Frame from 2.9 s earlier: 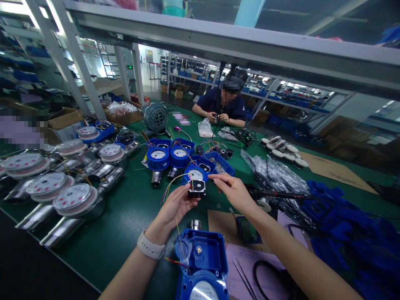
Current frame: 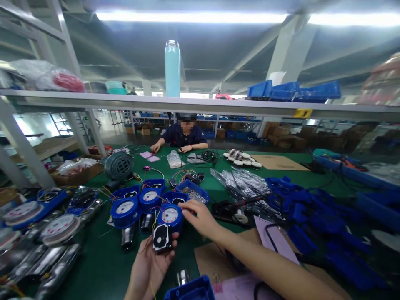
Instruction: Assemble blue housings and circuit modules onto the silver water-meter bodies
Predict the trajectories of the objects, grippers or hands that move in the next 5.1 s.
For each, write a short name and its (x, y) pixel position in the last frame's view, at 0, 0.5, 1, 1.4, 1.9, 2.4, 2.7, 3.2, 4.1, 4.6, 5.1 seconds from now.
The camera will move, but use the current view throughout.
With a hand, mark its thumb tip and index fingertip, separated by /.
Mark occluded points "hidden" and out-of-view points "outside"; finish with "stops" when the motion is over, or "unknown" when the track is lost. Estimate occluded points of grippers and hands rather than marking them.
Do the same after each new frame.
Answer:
black module with coloured wires: (162, 238) (173, 235) (178, 233) (170, 244) (169, 243) (170, 248) (170, 249) (167, 230) (162, 229) (169, 235) (165, 226)
left hand: (159, 235)/(168, 228) (162, 230)/(177, 232) (168, 229)/(172, 231) (161, 233)/(178, 232) (162, 233)/(176, 232) (166, 233)/(175, 239) (167, 235)/(173, 242) (160, 232)/(166, 222) (167, 238)/(153, 223) (174, 246)/(159, 229) (168, 237)/(156, 225)
right hand: (183, 210)/(178, 207) (198, 198)/(196, 204) (192, 192)/(194, 195) (176, 213)/(175, 210) (189, 223)/(189, 225) (176, 224)/(175, 229) (174, 234)/(171, 237) (193, 200)/(195, 198) (181, 213)/(182, 212) (181, 219)/(179, 219) (191, 186)/(192, 186)

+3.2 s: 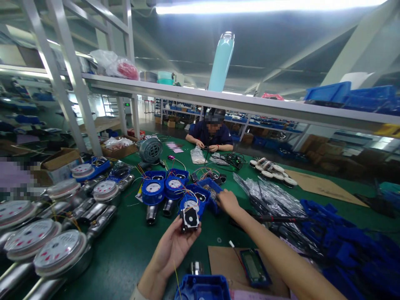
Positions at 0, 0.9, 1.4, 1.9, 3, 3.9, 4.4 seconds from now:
black module with coloured wires: (190, 219) (187, 217) (194, 224) (190, 214) (225, 289) outside outside
water meter with blue housing: (202, 290) (202, 290) (202, 290) (202, 290) (202, 290) outside outside
left hand: (184, 218)/(190, 211) (192, 227)/(179, 208) (198, 236)/(184, 215) (192, 225)/(181, 211) (177, 248)/(187, 257) (203, 290)/(200, 294) outside
right hand: (214, 199)/(216, 198) (208, 208)/(207, 207) (209, 213)/(207, 213) (217, 184)/(217, 185) outside/(222, 273) outside/(207, 293) (210, 291)/(213, 292)

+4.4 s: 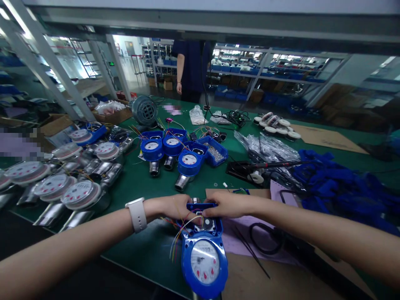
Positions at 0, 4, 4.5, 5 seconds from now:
black module with coloured wires: (206, 223) (206, 231) stops
water meter with blue housing: (204, 249) (206, 260) stops
black electric screwdriver: (309, 260) hidden hidden (236, 203)
left hand: (204, 225)/(196, 220) (208, 241)/(202, 229) stops

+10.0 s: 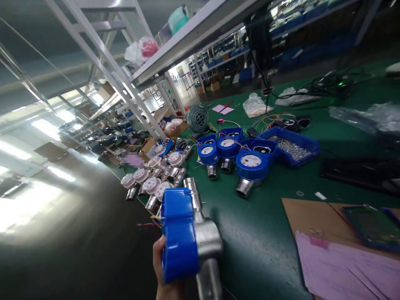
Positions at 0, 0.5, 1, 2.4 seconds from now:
black module with coloured wires: hidden (198, 177) (197, 163) (197, 163)
water meter with blue housing: (184, 236) (200, 194) (198, 170) (198, 170)
left hand: (173, 222)/(182, 224) (194, 188)/(197, 187) (228, 206)/(207, 180) unknown

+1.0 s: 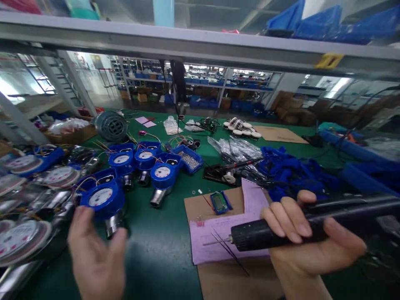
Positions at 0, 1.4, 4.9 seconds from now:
black electric screwdriver: (309, 223) outside (278, 223)
left hand: (131, 224)/(106, 201) outside unknown

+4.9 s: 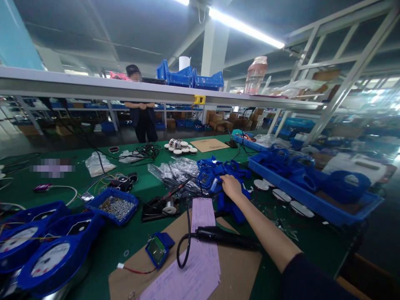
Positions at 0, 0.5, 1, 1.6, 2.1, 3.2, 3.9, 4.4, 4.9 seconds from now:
black electric screwdriver: (226, 238) (226, 238) (226, 238) (226, 238) (226, 238) (226, 238) (224, 236) (210, 216) (156, 207)
flat blue mounting plate: hidden hidden (103, 294) outside outside outside outside outside outside
right hand: (219, 183)/(220, 179) (220, 174)/(223, 174) outside outside outside outside (228, 242)/(216, 224) (192, 230)/(188, 211) (136, 216)/(139, 208)

